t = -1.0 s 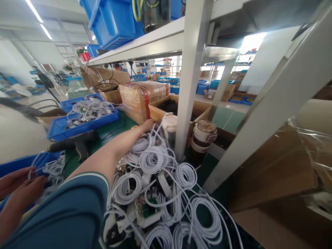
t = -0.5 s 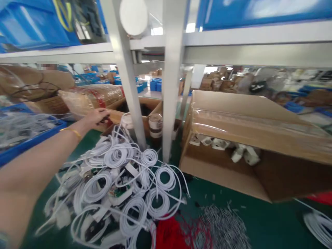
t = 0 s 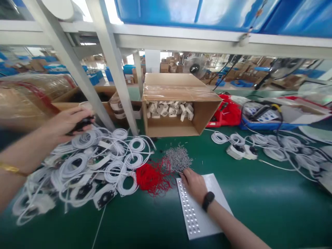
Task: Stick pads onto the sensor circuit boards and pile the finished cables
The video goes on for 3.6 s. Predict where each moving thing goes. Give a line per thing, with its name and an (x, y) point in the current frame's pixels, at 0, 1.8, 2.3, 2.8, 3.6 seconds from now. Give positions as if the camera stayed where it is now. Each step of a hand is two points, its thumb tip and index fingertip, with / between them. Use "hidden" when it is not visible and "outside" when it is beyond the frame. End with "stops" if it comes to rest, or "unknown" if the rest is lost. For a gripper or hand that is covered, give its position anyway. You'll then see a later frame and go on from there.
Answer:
cardboard box of white plastic covers: (176, 105) (176, 105) (179, 106) (182, 101) (175, 105)
thin black pick tool: hidden hidden (197, 96) (200, 109) hidden
bunch of small black parts: (83, 124) (159, 141) hidden hidden hidden
left hand: (95, 113)/(93, 118) (173, 142)/(173, 142) unknown

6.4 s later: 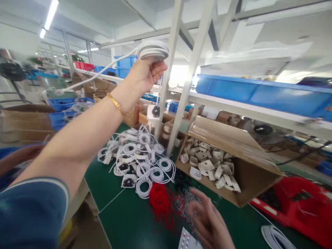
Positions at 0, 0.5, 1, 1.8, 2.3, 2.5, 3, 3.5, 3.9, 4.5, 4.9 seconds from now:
sensor board with coiled white cable: (154, 112) (181, 230) outside outside outside outside outside outside outside outside outside
thin black pick tool: hidden hidden hidden hidden (180, 184) (187, 184) outside outside outside outside (181, 227)
left hand: (156, 56)/(161, 56) (129, 168)/(130, 168) outside/(148, 240) outside outside/(177, 246) outside outside/(176, 247) outside outside outside outside
right hand: (199, 181)/(181, 178) (177, 242)/(173, 231) outside (203, 241)/(199, 236) (181, 190)/(182, 188) (185, 192)/(185, 191) outside outside outside outside (184, 227)/(183, 228)

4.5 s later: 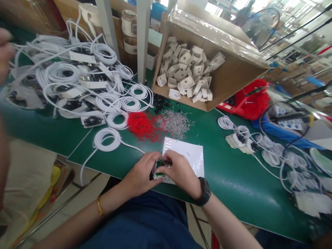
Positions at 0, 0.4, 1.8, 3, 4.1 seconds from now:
sensor board with coiled white cable: (161, 169) (162, 165) stops
thin black pick tool: (165, 161) (165, 139) (208, 170) (172, 144) (161, 144)
left hand: (162, 179)/(163, 158) (158, 176)/(165, 167) (163, 173)/(161, 149) (163, 177)/(163, 155) (162, 177)/(157, 152)
right hand: (162, 160)/(165, 161) (167, 138)/(166, 139) (193, 169)/(195, 172) (163, 152)/(167, 154) (162, 151)/(163, 152)

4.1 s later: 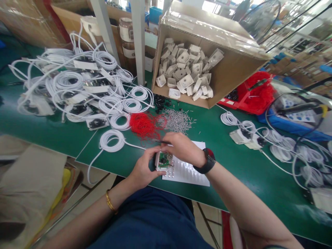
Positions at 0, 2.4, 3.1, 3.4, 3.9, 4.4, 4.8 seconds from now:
sensor board with coiled white cable: (164, 160) (166, 171) (167, 173) (166, 176) (168, 173) (168, 174) (166, 176)
thin black pick tool: (162, 142) (182, 156) (178, 162) (178, 165) (182, 170) (182, 174) (182, 167)
left hand: (165, 174)/(158, 150) (167, 187)/(167, 161) (166, 160)/(163, 162) (172, 166)/(169, 165) (168, 164)/(170, 164) (166, 163)/(167, 165) (166, 166)/(168, 167)
right hand: (163, 148)/(164, 150) (174, 159)/(171, 163) (173, 163)/(172, 168) (172, 164)/(170, 169) (175, 170)/(171, 173) (174, 171)/(168, 166) (174, 168)/(169, 164)

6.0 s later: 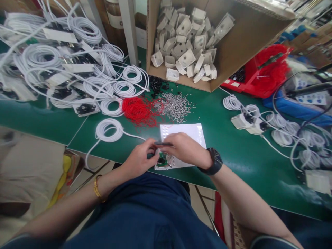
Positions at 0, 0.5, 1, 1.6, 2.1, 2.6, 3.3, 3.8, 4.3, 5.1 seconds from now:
sensor board with coiled white cable: (163, 160) (163, 160) (161, 162) (162, 163) (161, 166) (167, 163) (162, 160) (158, 145) (160, 152) (163, 154)
thin black pick tool: (164, 144) (159, 140) (169, 145) (173, 148) (157, 146) (167, 145) (175, 151) (175, 153) (175, 155) (176, 161)
left hand: (159, 155)/(160, 149) (161, 154)/(161, 152) (161, 152)/(159, 153) (162, 152)/(162, 154) (164, 154)/(165, 151) (166, 149)/(167, 151) (162, 149)/(158, 150) (157, 144)/(158, 141) (157, 162)/(160, 139) (164, 165)/(162, 140)
right hand: (161, 149)/(164, 151) (160, 149)/(167, 148) (169, 152)/(169, 153) (170, 153)/(171, 156) (159, 152)/(160, 150) (166, 152)/(165, 150) (169, 151)/(168, 159) unknown

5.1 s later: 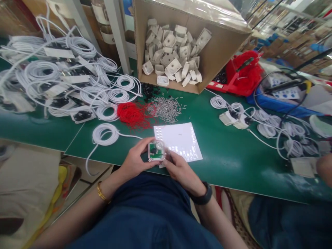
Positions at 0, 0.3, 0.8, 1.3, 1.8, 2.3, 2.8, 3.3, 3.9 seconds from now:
sensor board with coiled white cable: (157, 151) (151, 150) (153, 157) (153, 157) (153, 150) stops
thin black pick tool: (169, 156) (186, 158) (186, 153) (186, 152) (186, 154) (182, 151) stops
left hand: (158, 162)/(155, 139) (153, 162)/(149, 138) (152, 168)/(159, 146) (150, 169)/(157, 146) (156, 163)/(151, 140) (159, 160)/(154, 139) (159, 160)/(153, 139) (159, 160)/(153, 139) (156, 158)/(154, 146)
right hand: (167, 158)/(162, 151) (189, 158)/(188, 150) (177, 147)/(175, 150) (174, 147)/(174, 151) (176, 149)/(177, 151) (173, 147)/(173, 150) (171, 148)/(172, 149) (171, 148)/(171, 149) (169, 152)/(169, 153)

